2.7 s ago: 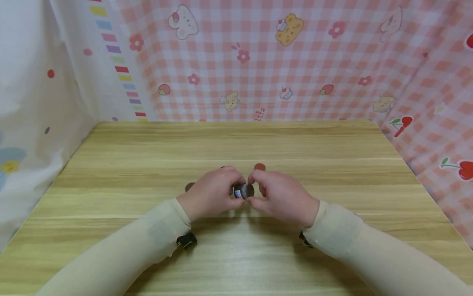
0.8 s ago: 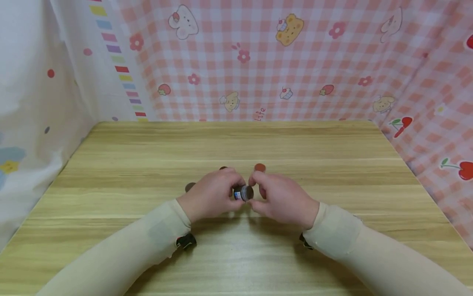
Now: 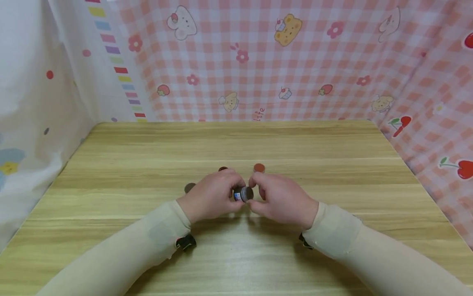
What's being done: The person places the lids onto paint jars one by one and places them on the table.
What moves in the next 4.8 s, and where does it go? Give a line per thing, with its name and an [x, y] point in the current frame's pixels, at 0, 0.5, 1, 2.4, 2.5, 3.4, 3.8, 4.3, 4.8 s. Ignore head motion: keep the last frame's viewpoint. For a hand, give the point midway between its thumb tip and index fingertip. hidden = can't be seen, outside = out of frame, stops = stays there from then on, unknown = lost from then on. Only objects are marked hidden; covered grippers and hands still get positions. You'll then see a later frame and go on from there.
brown paint jar: [238, 194] [238, 194] [238, 195] [238, 194] [238, 194] [236, 189] [221, 171] [198, 157] [197, 167]
brown jar lid: [248, 194] [247, 194] [248, 194] [248, 193] [248, 193] [246, 186] [226, 168] [201, 154] [196, 162]
left hand: [242, 196] [242, 196] [242, 196] [242, 196] [242, 196] [241, 191] [228, 174] [203, 160] [200, 167]
right hand: [248, 194] [247, 194] [247, 195] [246, 195] [246, 195] [244, 190] [251, 176] [266, 169] [284, 161]

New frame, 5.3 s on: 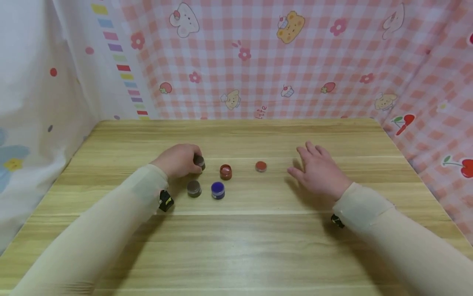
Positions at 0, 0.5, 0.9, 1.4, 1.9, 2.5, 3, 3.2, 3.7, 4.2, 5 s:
red paint jar: [225, 172] [225, 172] [225, 172] [225, 172] [226, 170] [226, 172] [227, 172] [226, 172] [227, 171] [227, 162] [238, 179]
red jar lid: [261, 166] [261, 166] [261, 166] [261, 166] [261, 166] [261, 166] [258, 169] [258, 170] [262, 170] [263, 163] [248, 170]
left hand: [202, 165] [219, 149] [229, 158] [230, 166] [230, 172] [227, 175] [227, 175] [227, 175] [227, 175] [231, 166] [242, 184]

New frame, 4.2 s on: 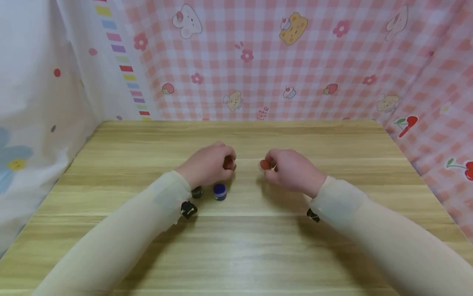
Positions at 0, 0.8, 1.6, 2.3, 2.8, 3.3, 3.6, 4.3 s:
red paint jar: [229, 164] [241, 180] [242, 182] stops
red jar lid: [265, 164] [250, 171] [250, 178] [250, 180] stops
left hand: [232, 168] [243, 186] [247, 186] stops
right hand: [262, 170] [249, 175] [248, 181] [248, 183] stops

